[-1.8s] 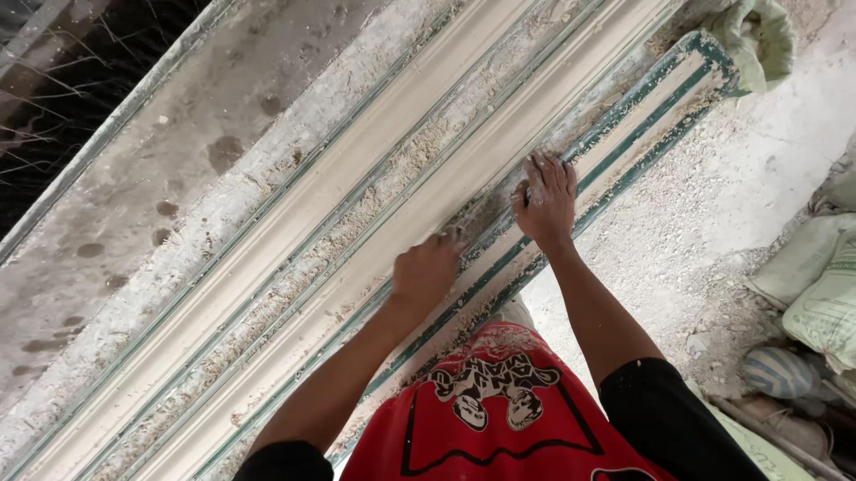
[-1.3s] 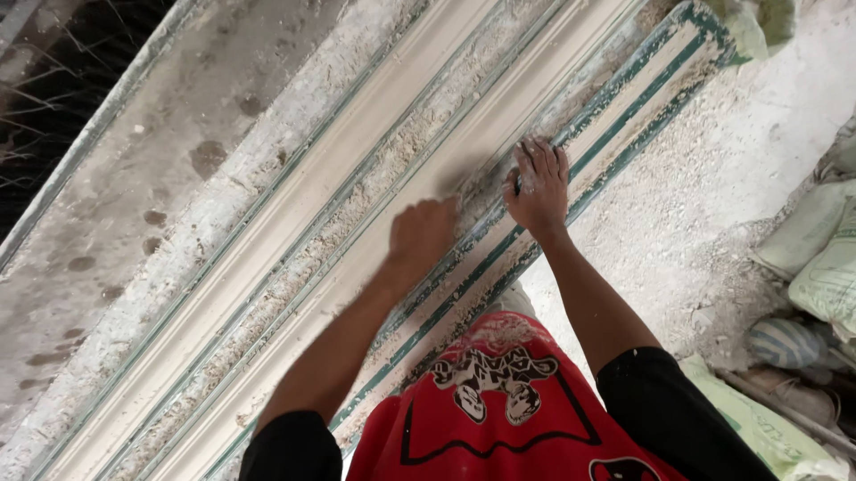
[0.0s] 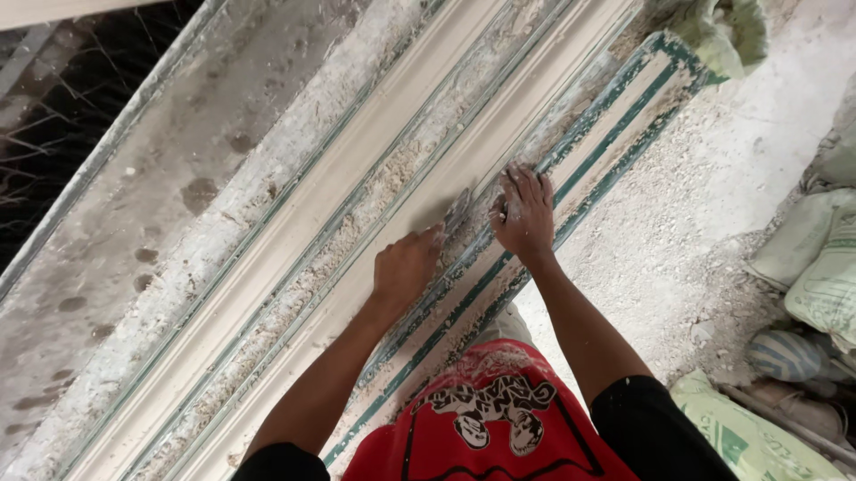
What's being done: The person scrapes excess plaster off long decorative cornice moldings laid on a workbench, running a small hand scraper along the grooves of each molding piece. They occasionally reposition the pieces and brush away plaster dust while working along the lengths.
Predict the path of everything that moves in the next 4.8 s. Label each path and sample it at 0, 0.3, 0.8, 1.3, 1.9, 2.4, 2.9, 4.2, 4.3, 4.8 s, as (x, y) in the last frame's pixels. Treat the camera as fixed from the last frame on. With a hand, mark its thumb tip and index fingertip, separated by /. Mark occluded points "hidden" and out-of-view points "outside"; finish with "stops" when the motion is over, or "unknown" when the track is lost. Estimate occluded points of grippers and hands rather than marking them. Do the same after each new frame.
small metal hand scraper: (452, 219) (460, 216) (464, 210) (468, 202) (467, 200) (476, 198) (480, 189) (473, 187) (462, 202) (441, 225)
left hand: (439, 247)/(439, 227) (446, 238)/(449, 224) (448, 234)/(453, 217) (455, 229)/(456, 213) (458, 223)/(458, 208) (458, 225)/(459, 209) (461, 208)/(463, 194) (465, 204)/(459, 194) (455, 221)/(450, 198) (428, 252)/(428, 236)
right hand: (502, 201)/(504, 173) (503, 199)/(505, 173) (503, 202)/(506, 174) (504, 203)/(507, 175) (504, 203)/(505, 175) (502, 210)/(507, 177) (503, 207)/(506, 177) (493, 209)/(502, 183) (490, 212)/(502, 185) (550, 152)/(552, 148)

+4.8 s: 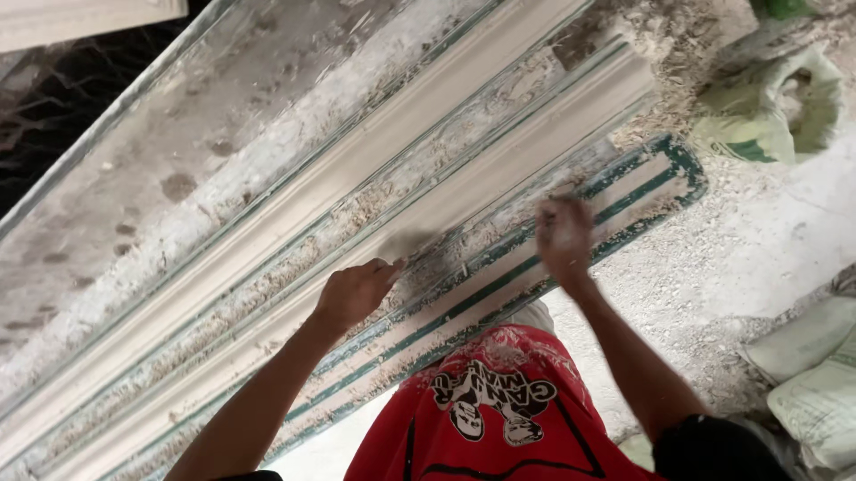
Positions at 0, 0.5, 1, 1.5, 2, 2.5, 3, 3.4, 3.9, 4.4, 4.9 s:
small metal hand scraper: (412, 258) (400, 267) (437, 240) (451, 230) (446, 234) (451, 226) (479, 203) (447, 245) (584, 162) (613, 130) (616, 132)
left hand: (392, 282)/(398, 265) (376, 291)/(388, 274) (418, 267)/(422, 244) (421, 255)/(437, 231) (431, 254)/(443, 232) (427, 250)/(439, 228) (457, 228)/(470, 206) (421, 270)/(448, 252) (547, 189)/(555, 170) (580, 163)/(581, 167) (595, 158)/(596, 160)
right hand: (540, 211)/(544, 208) (580, 171)/(579, 156) (624, 129)/(649, 106) (625, 130)/(653, 103) (629, 132)/(648, 108) (628, 130)/(645, 105) (628, 127)/(641, 105) (627, 134)/(640, 111) (627, 133)/(639, 109) (620, 134)/(630, 124) (616, 134)/(627, 128)

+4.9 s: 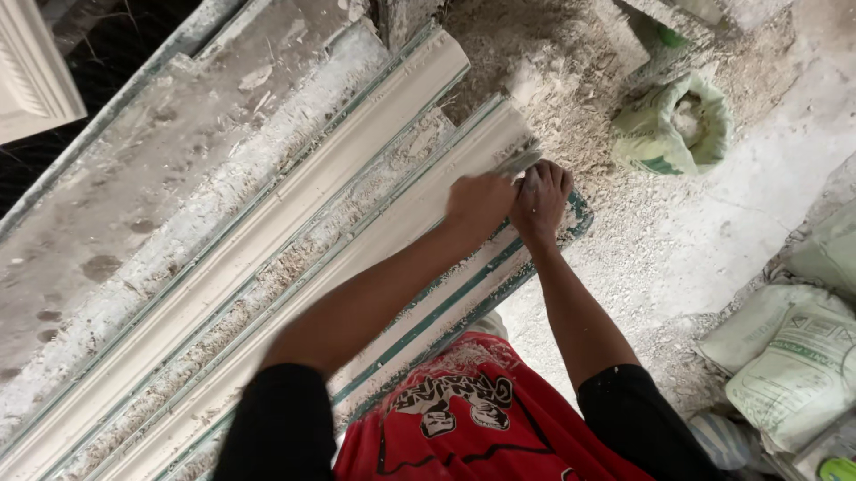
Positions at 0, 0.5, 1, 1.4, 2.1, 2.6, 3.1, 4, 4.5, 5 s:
small metal hand scraper: (515, 171) (481, 206) (475, 183) (492, 179) (467, 229) (308, 348) outside outside outside outside
left hand: (501, 196)/(503, 197) (465, 227)/(468, 207) (465, 202)/(461, 186) (481, 194)/(493, 168) (464, 248)/(458, 215) (332, 378)/(317, 366) outside outside outside outside
right hand: (520, 171)/(528, 165) (520, 180)/(520, 177) (521, 176)/(520, 178) (520, 175)/(522, 178) (524, 166)/(522, 166) (396, 227)/(392, 223) outside outside outside outside

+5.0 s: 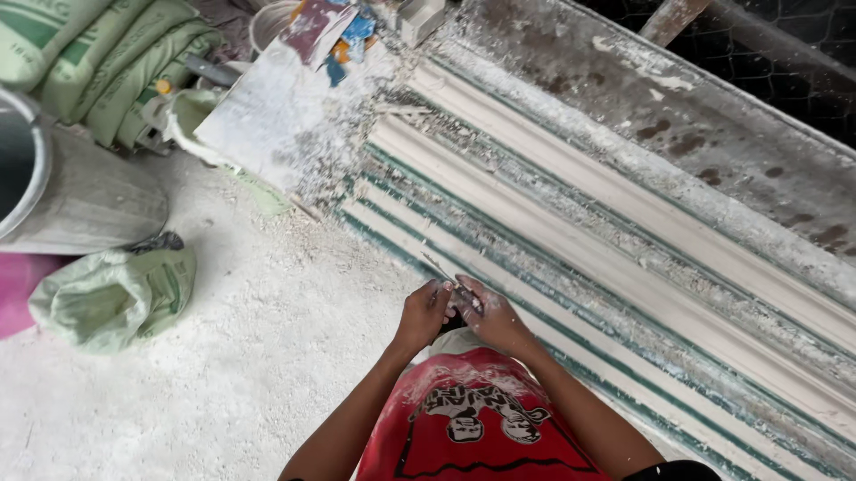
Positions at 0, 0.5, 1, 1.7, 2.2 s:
small metal hand scraper: (448, 281) (475, 191) (428, 168) (463, 193) (438, 174)
left hand: (448, 291)/(449, 297) (462, 201)/(465, 176) (406, 180)/(410, 180) (448, 190)/(443, 188) (420, 186)/(421, 172)
right hand: (463, 309)/(462, 278) (487, 209)/(489, 192) (431, 177)/(433, 169) (471, 206)/(471, 202) (444, 187)/(447, 183)

